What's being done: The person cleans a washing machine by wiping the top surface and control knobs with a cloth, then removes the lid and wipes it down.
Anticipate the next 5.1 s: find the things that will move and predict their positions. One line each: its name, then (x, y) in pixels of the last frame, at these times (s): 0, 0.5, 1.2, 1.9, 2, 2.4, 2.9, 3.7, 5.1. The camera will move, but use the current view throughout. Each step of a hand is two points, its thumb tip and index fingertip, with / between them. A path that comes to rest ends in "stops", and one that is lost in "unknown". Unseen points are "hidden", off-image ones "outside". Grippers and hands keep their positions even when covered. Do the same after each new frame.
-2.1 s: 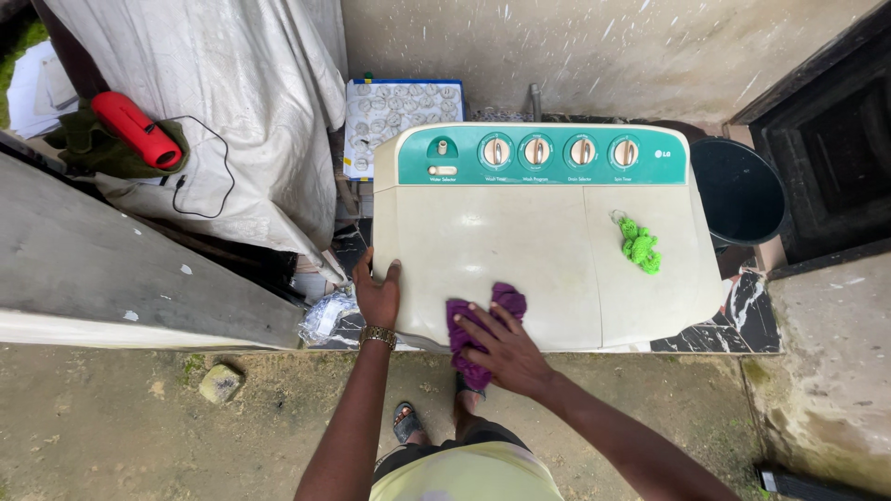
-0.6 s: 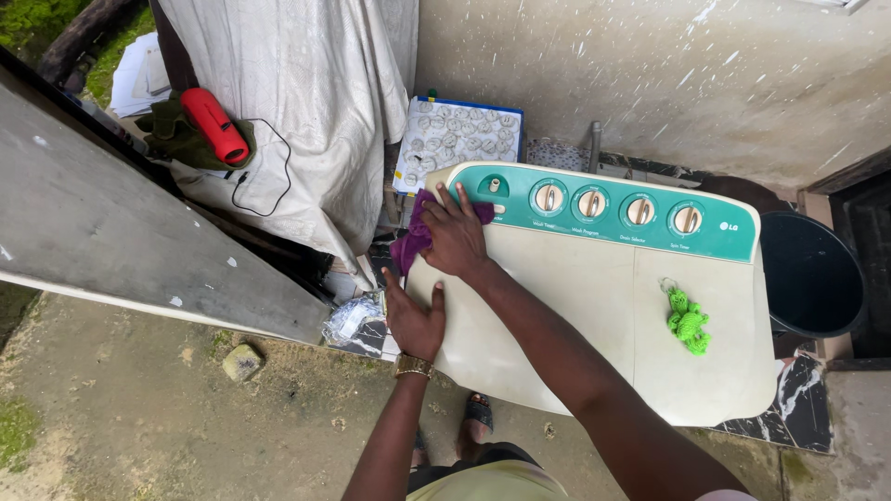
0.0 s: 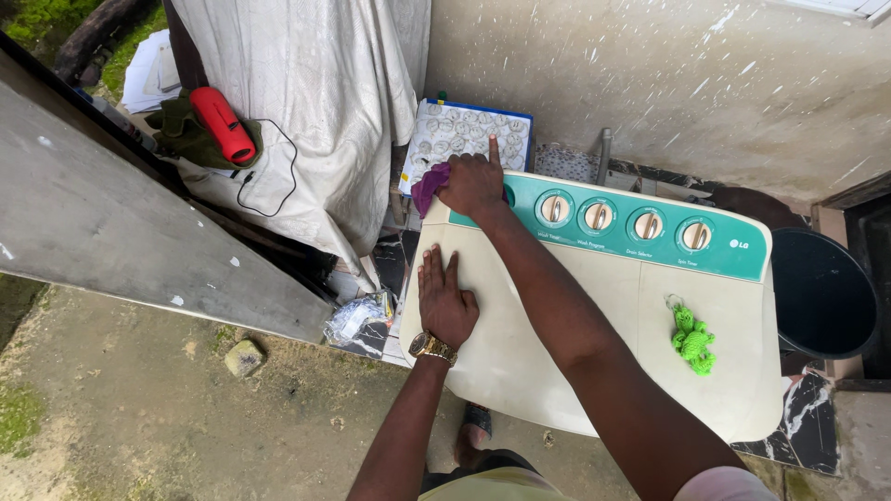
purple cloth: (436, 184) (490, 175) (525, 189) (508, 224) (504, 225) (502, 226) (503, 228) (503, 228) (483, 225)
left hand: (461, 290)/(451, 251) (464, 288)/(452, 251) (462, 290)/(451, 253) (477, 281)/(457, 241) (481, 276)/(465, 232) (491, 253)/(483, 203) (497, 254)/(485, 202) (499, 254)/(481, 202) (489, 249)/(458, 196)
right hand: (439, 186)/(456, 171) (482, 161)/(488, 161) (534, 180)/(545, 179) (512, 245)/(510, 209) (511, 244)/(508, 206) (506, 239)/(510, 204) (506, 240)/(508, 205) (505, 241)/(508, 206) (492, 240)/(488, 209)

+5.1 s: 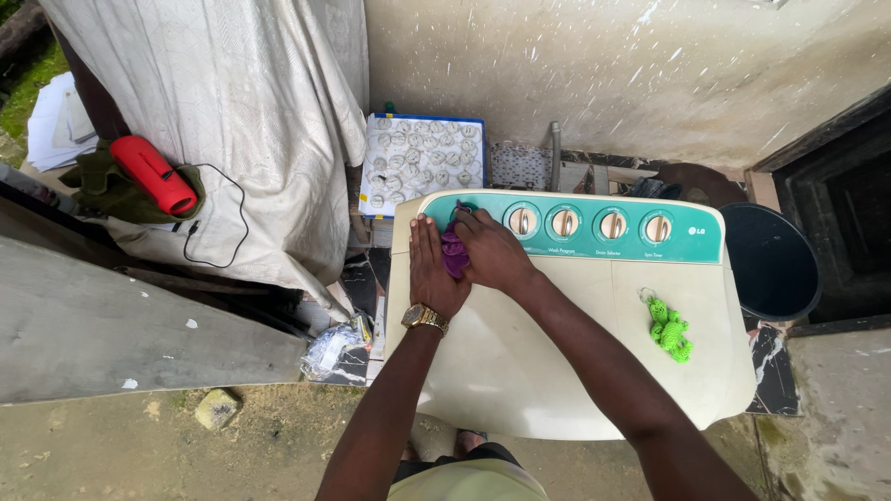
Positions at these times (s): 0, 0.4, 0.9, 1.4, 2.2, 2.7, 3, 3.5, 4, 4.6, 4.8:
right hand: (466, 260)/(458, 229) (464, 258)/(455, 231) (459, 253)/(456, 227) (460, 255)/(461, 235) (473, 262)/(463, 224) (477, 259)/(479, 216) (474, 260)/(476, 210) (470, 254)/(473, 214) (461, 259)/(470, 221) (457, 268)/(457, 216) (454, 264)/(459, 216)

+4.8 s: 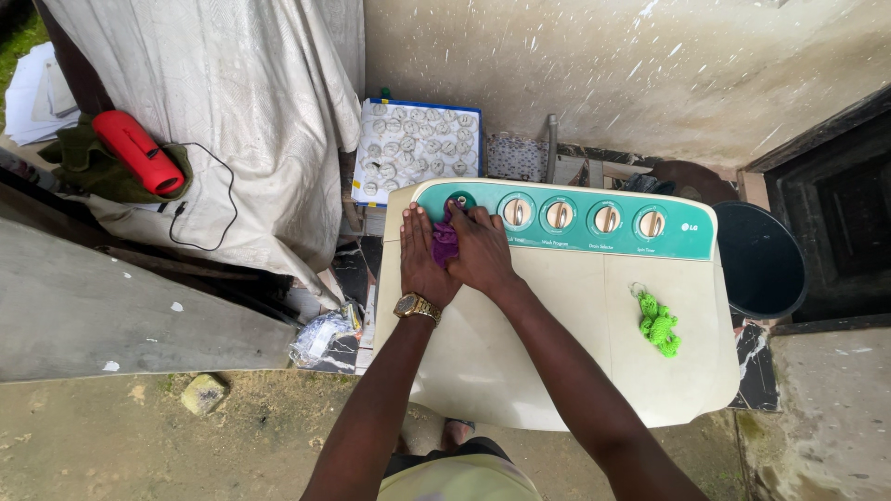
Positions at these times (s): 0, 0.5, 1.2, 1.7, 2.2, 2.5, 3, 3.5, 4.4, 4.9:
purple cloth: (445, 241) (441, 240) (458, 245) (464, 241) (467, 242) (489, 254) (491, 264) (476, 235) (484, 257) (520, 264)
right hand: (447, 253)/(453, 206) (454, 252)/(453, 222) (463, 262)/(455, 216) (470, 257)/(473, 204) (471, 255)/(473, 211) (493, 272)/(502, 234) (492, 280)/(510, 239) (467, 250)/(496, 199) (481, 271)/(500, 235) (520, 273)/(543, 239)

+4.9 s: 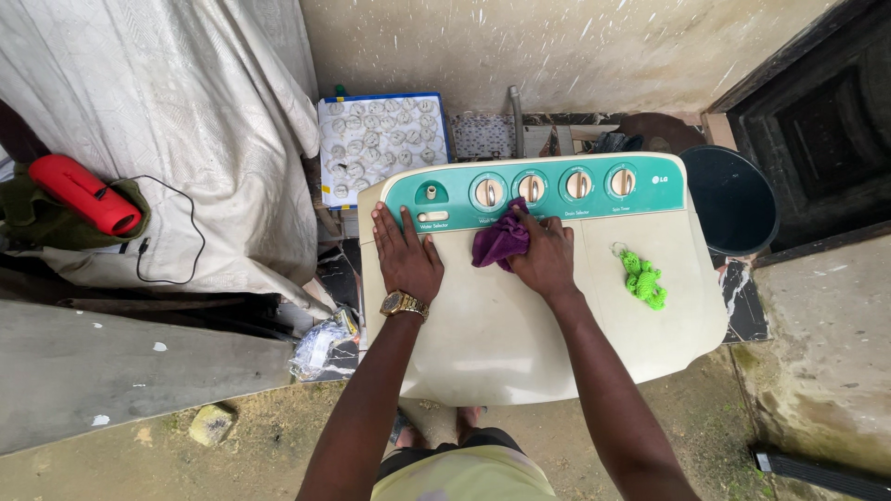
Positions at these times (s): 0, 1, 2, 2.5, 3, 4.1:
purple cloth: (498, 239) (491, 233) (466, 247) (444, 211) (461, 183) (405, 172)
right hand: (500, 247)/(517, 210) (490, 238)/(508, 200) (466, 262)/(477, 216) (431, 222)/(459, 178) (472, 186)/(487, 154) (404, 179)/(410, 149)

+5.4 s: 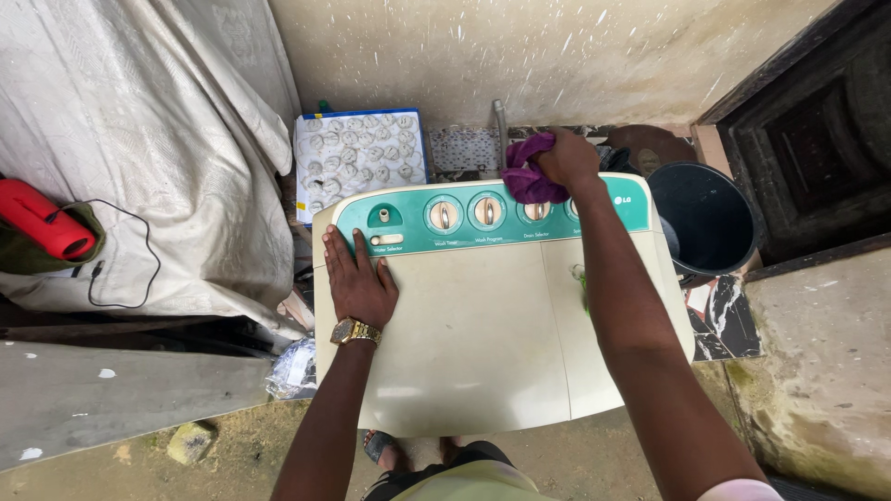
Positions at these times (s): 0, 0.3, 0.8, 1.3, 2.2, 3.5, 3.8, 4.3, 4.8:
purple cloth: (532, 170) (489, 177) (438, 193) (465, 189) (570, 177) (638, 224) (634, 255) (647, 304) (648, 334)
bright green mesh scrubber: (582, 284) (582, 284) (582, 284) (582, 284) (582, 284) (582, 284) (582, 284) (582, 284) (607, 314)
left hand: (379, 260)/(353, 229) (381, 260)/(355, 229) (384, 260)/(356, 229) (386, 261)/(359, 230) (388, 261)/(361, 231) (389, 260)/(361, 229) (385, 259)/(364, 227) (498, 277)/(486, 251) (610, 327)/(620, 292)
right hand: (535, 153)/(546, 135) (480, 175)/(492, 153) (442, 206)/(439, 182) (469, 195)/(479, 183) (567, 179)/(577, 167) (641, 219)/(646, 214) (638, 253)/(650, 236) (653, 301)/(670, 276) (656, 334)/(679, 311)

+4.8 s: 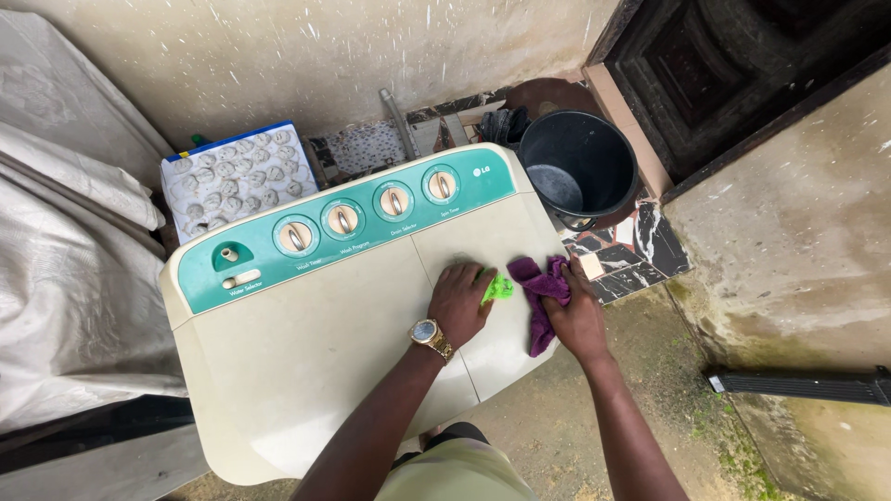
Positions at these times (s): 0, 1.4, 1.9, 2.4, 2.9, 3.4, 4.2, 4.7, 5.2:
purple cloth: (542, 296) (450, 265) (462, 304) (467, 335) (456, 322) (448, 276) (507, 231) (534, 264) (503, 326)
bright green mesh scrubber: (494, 288) (317, 287) stops
left hand: (493, 302)/(494, 266) (411, 293)/(407, 246) (433, 294)/(414, 256) (425, 290)/(409, 259) (421, 289)/(409, 257) (416, 289)/(400, 251) (450, 302)/(409, 256) (444, 296)/(410, 258) (442, 293)/(408, 257)
right hand: (548, 295)/(565, 266) (416, 263)/(432, 228) (452, 319)/(462, 278) (436, 359)/(457, 327) (426, 318)/(434, 286) (423, 266)/(434, 239) (508, 215)/(521, 191) (542, 258)/(553, 233) (485, 346)/(483, 316)

